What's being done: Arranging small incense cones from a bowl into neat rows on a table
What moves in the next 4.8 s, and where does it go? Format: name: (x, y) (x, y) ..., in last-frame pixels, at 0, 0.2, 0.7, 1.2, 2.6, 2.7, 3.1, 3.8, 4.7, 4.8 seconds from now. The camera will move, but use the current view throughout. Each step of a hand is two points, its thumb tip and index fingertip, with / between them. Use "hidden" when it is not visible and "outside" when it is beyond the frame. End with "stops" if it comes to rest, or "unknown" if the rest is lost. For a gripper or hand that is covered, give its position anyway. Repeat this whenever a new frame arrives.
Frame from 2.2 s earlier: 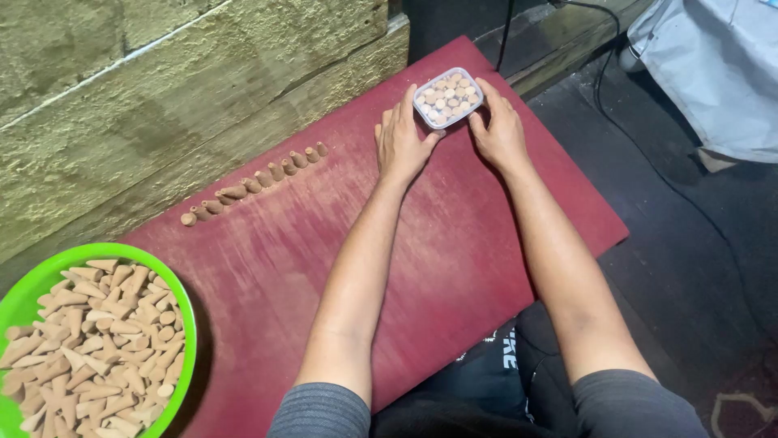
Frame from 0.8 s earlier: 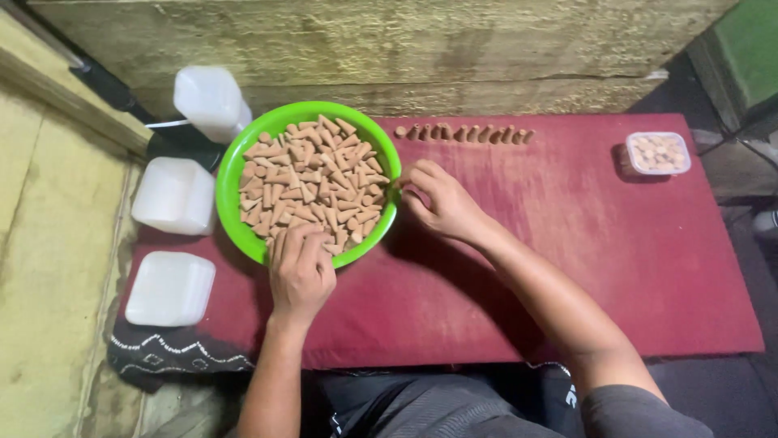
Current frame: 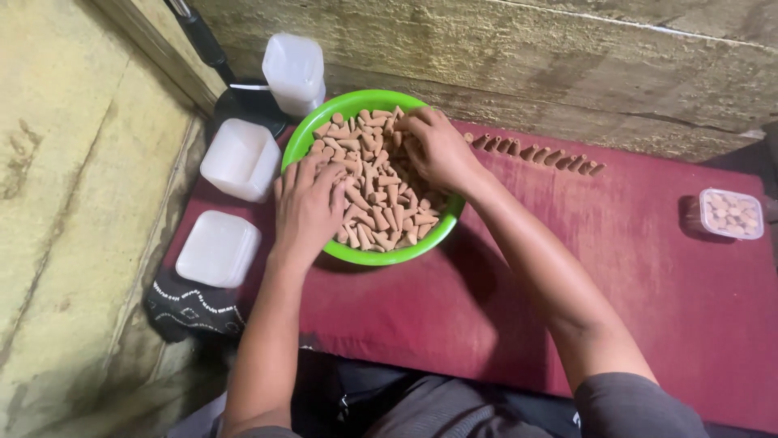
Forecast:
small tan incense cone: hidden hidden hidden hidden hidden hidden hidden (466, 253) (481, 187) (481, 185)
small tan incense cone: hidden hidden hidden hidden hidden hidden hidden (507, 210) (495, 187) (494, 185)
left hand: (341, 188)/(340, 170) (356, 189)/(364, 163) (340, 179)/(336, 165) (377, 152)/(376, 146) (314, 180)/(316, 165) (311, 184)/(315, 169) (290, 170)/(291, 158) (466, 256)/(472, 245) (480, 195)/(482, 182) (482, 193)/(483, 180)
right hand: (405, 145)/(395, 130) (388, 144)/(371, 119) (420, 201)/(409, 185) (413, 163)/(413, 151) (383, 138)/(390, 135) (406, 134)/(407, 134) (421, 155)/(415, 157) (501, 215)/(498, 201) (493, 194)/(500, 180) (491, 196)/(498, 182)

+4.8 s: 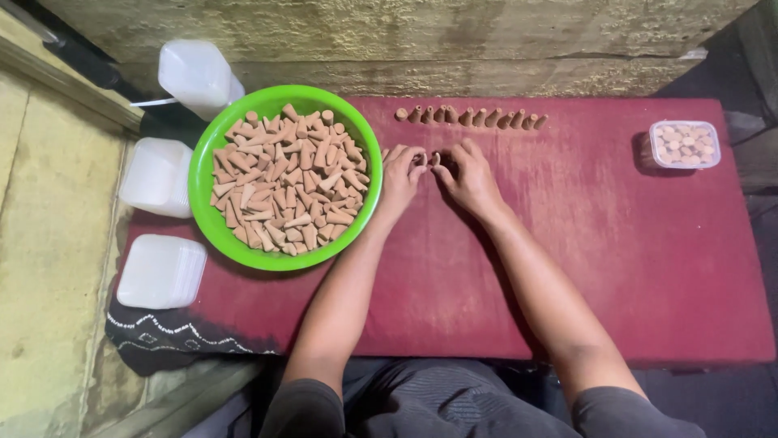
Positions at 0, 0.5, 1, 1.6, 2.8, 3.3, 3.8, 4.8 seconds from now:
small tan incense cone: hidden hidden hidden hidden hidden hidden (228, 213) (307, 180)
left hand: (427, 169)/(424, 155) (427, 168)/(425, 159) (427, 170)/(425, 160) (421, 175)/(415, 145) (249, 242)/(238, 226) (259, 229)/(253, 225) (230, 219)/(225, 212) (308, 189)/(304, 166)
right hand: (436, 170)/(440, 154) (432, 170)/(436, 158) (434, 170)/(438, 159) (440, 178)/(441, 149) (330, 199)/(327, 190) (308, 227)/(302, 213) (267, 230)/(257, 229) (385, 155)/(378, 143)

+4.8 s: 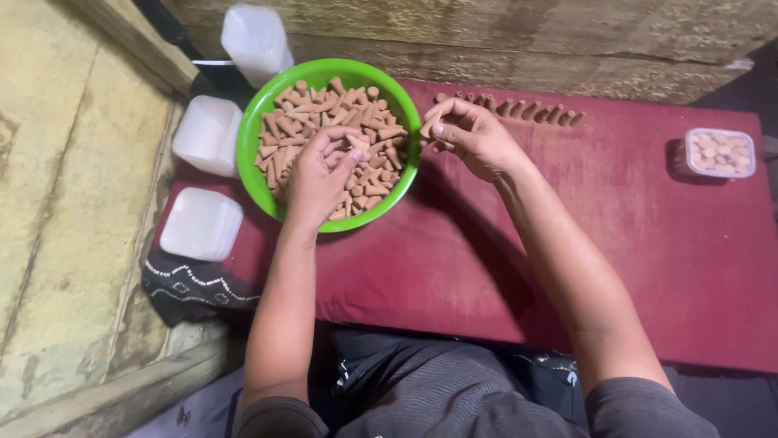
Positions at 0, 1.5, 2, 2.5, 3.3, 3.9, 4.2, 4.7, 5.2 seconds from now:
small tan incense cone: (357, 144) (475, 146) stops
small tan incense cone: (430, 125) (487, 145) stops
left hand: (358, 152)/(356, 130) (478, 157)/(476, 147) (474, 158)/(474, 149) (469, 176)/(460, 135) (277, 175)/(270, 144) (267, 183)/(245, 141) (268, 191)/(242, 143) (275, 196)/(268, 146) (278, 126)/(292, 107)
right hand: (432, 128)/(426, 116) (484, 156)/(488, 145) (483, 159)/(486, 144) (507, 160)/(514, 153) (311, 129)/(322, 96) (280, 148)/(269, 115) (285, 174)/(267, 147) (346, 137)/(337, 106) (364, 92)/(354, 95)

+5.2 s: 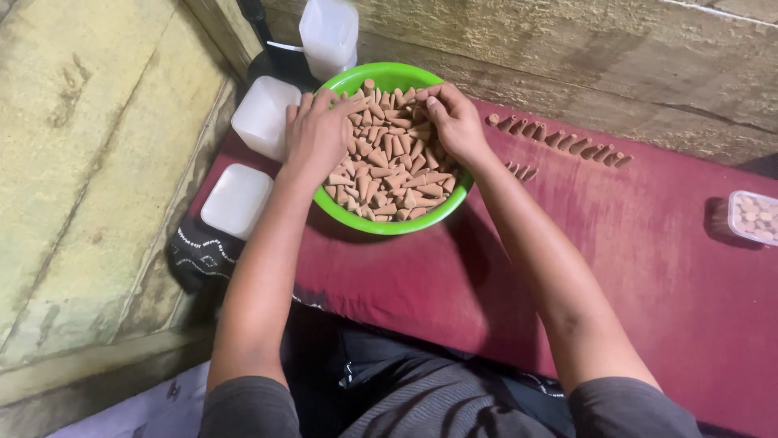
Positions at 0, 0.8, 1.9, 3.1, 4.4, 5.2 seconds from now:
small tan incense cone: hidden hidden hidden (457, 176) (546, 174) (539, 176)
small tan incense cone: (422, 95) (417, 100) (397, 103) (467, 177) (560, 177) (548, 178)
left hand: (339, 116)/(356, 100) (368, 127)/(375, 116) (353, 139)/(362, 129) (456, 182)/(465, 157) (540, 182)/(560, 161) (533, 185)/(554, 163)
right hand: (430, 98)/(419, 99) (415, 117)/(405, 111) (405, 113)/(403, 106) (460, 182)/(461, 171) (554, 182)/(560, 176) (542, 185)/(547, 176)

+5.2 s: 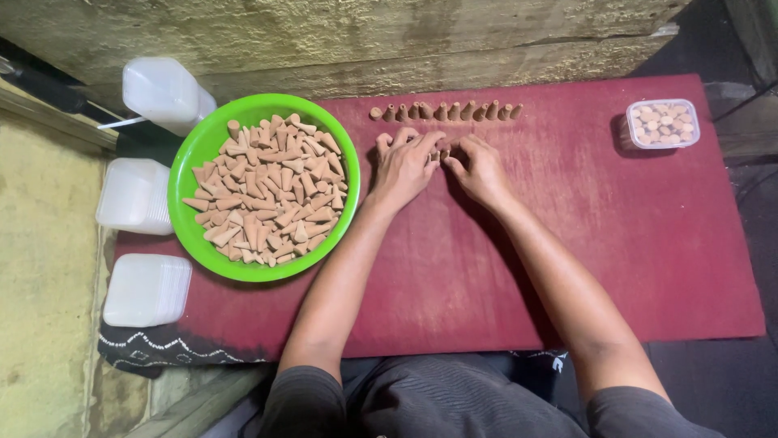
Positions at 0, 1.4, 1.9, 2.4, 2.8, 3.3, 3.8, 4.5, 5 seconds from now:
left hand: (435, 166)/(444, 139) (279, 270)/(282, 273) (206, 256)/(202, 224) (212, 261)/(202, 219) (205, 263)/(191, 225) (208, 261)/(191, 225) (206, 264)/(204, 229) (280, 230)/(264, 219) (227, 217)/(216, 197)
right hand: (446, 161)/(447, 151) (357, 255)/(356, 253) (249, 250)/(228, 232) (262, 199)/(263, 165) (215, 218)/(206, 196) (252, 227)/(245, 199) (242, 203)/(217, 184) (286, 159)/(282, 159) (292, 164)/(283, 157)

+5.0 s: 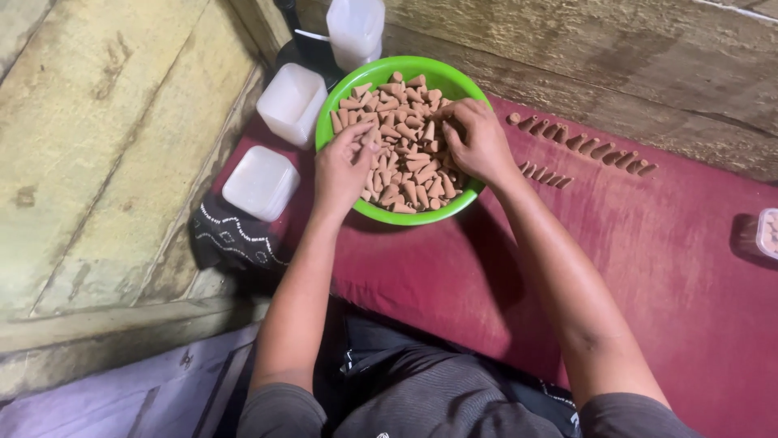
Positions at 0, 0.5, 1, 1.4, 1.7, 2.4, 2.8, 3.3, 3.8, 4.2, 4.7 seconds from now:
small tan incense cone: (372, 134) (384, 141) (397, 143) (403, 141) (403, 141) (403, 142) (402, 142) (383, 135) (452, 251) (528, 245) (600, 199)
small tan incense cone: (430, 129) (436, 124) (422, 135) (411, 140) (412, 138) (411, 140) (410, 140) (426, 133) (523, 249) (629, 259) (642, 211)
left hand: (372, 149)/(373, 127) (385, 155)/(381, 136) (394, 150)/(395, 136) (400, 150)/(399, 137) (402, 150)/(402, 137) (400, 147)/(401, 135) (399, 150)/(400, 139) (383, 141)/(377, 128) (449, 256)/(458, 244) (529, 244)/(539, 241) (599, 209)/(604, 202)
right hand: (442, 128)/(439, 118) (441, 134)/(445, 118) (425, 139)/(421, 118) (415, 141)/(413, 126) (409, 150)/(406, 128) (419, 144)/(409, 126) (418, 145)/(408, 127) (424, 140)/(425, 120) (519, 254)/(520, 250) (625, 267)/(628, 253) (637, 217)/(646, 208)

